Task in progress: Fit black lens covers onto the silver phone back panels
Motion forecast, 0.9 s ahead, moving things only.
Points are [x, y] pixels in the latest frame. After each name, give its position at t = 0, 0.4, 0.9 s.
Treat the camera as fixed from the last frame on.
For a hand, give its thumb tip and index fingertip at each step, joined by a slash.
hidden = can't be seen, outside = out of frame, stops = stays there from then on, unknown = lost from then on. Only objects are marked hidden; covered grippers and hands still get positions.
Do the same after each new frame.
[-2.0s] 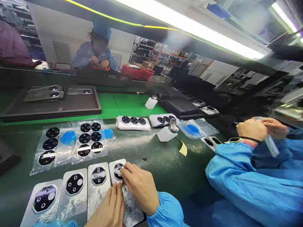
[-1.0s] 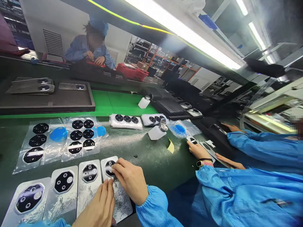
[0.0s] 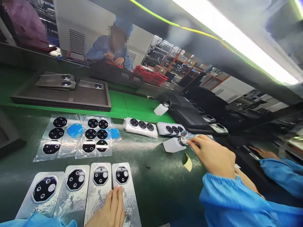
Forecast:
black tool wrapped with a white wipe: [185, 141] [124, 176] [123, 176]
right hand: [178, 141]/[180, 145] [128, 175]/[126, 179] [129, 174]/[125, 177]

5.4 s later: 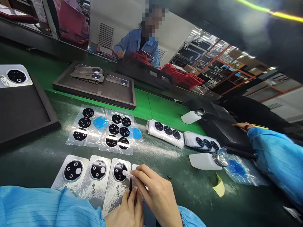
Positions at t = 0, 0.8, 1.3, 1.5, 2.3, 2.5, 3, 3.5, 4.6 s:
black tool wrapped with a white wipe: [127, 174] [119, 172] [120, 171] [118, 172] [114, 171] [102, 177] [98, 175] [99, 176] [82, 180]
left hand: [139, 212]/[143, 199] [123, 212]/[129, 197] [124, 213]/[128, 198] [124, 213]/[127, 198] [121, 211]/[128, 195] [116, 211]/[123, 196] [105, 211]/[114, 196] [104, 211]/[113, 196] [99, 213]/[108, 197]
right hand: [136, 174]/[131, 177] [125, 171]/[122, 174] [125, 170]/[122, 174] [124, 171]/[122, 174] [119, 172]/[116, 173] [109, 175]/[106, 177] [103, 175]/[103, 179] [103, 175]/[102, 178] [87, 178]/[88, 180]

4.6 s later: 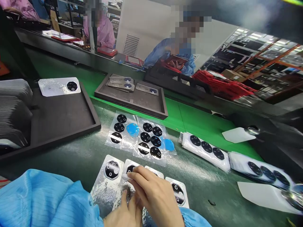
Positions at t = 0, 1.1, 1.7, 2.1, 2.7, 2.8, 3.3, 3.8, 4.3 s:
black tool wrapped with a white wipe: [126, 178] [114, 174] [114, 174] [113, 169] stops
left hand: [134, 214]/[142, 201] [119, 212]/[123, 196] [120, 210]/[122, 195] [119, 209]/[123, 196] [120, 209]/[123, 196] [120, 209]/[122, 196] [115, 208]/[122, 195] [116, 207]/[121, 196] [119, 206]/[121, 196]
right hand: [132, 178]/[129, 180] [118, 174]/[117, 178] [117, 173]/[117, 178] [117, 168]/[117, 172] [117, 168]/[115, 172] [117, 169]/[115, 172] [116, 166]/[116, 172] stops

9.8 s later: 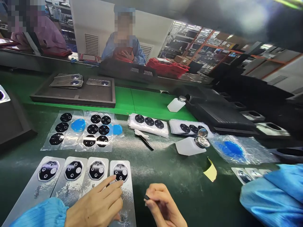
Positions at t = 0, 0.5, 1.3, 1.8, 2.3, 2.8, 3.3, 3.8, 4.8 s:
small black putty-like piece: [147, 198] [138, 188] [126, 175] [125, 173] [122, 175] [123, 175] [122, 176] [125, 172] [124, 173]
left hand: [125, 217]/[120, 209] [123, 199]/[119, 199] [121, 199]/[118, 199] [121, 198]/[118, 198] [120, 198]/[118, 197] [120, 197]/[119, 198] [119, 197]/[118, 198] [119, 197]/[118, 198] [113, 185]/[114, 189]
right hand: [148, 195]/[146, 197] [141, 189]/[138, 191] [132, 175]/[125, 178] [130, 175]/[125, 178] [130, 174]/[122, 177] [128, 173]/[122, 176] [128, 172]/[123, 176] [131, 168]/[125, 173] [131, 173]/[125, 177]

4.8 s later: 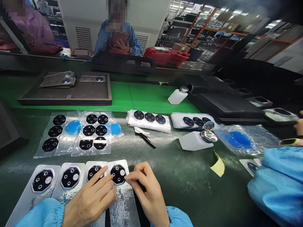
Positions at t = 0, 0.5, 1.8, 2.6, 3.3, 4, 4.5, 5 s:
small black putty-like piece: [125, 178] [126, 197] [117, 173] [117, 173] [118, 173] [117, 172] [133, 170] [137, 182]
left hand: [113, 192]/[114, 196] [112, 192]/[115, 198] [115, 192]/[117, 193] [115, 191]/[116, 195] [115, 191]/[116, 195] [115, 191]/[116, 196] [114, 190]/[116, 197] [111, 215]/[113, 217]
right hand: [132, 178]/[126, 182] [131, 201]/[131, 201] [124, 171]/[120, 176] [125, 170]/[119, 175] [125, 169]/[120, 175] [125, 169]/[120, 176] [137, 168]/[133, 173] [139, 179]/[137, 183]

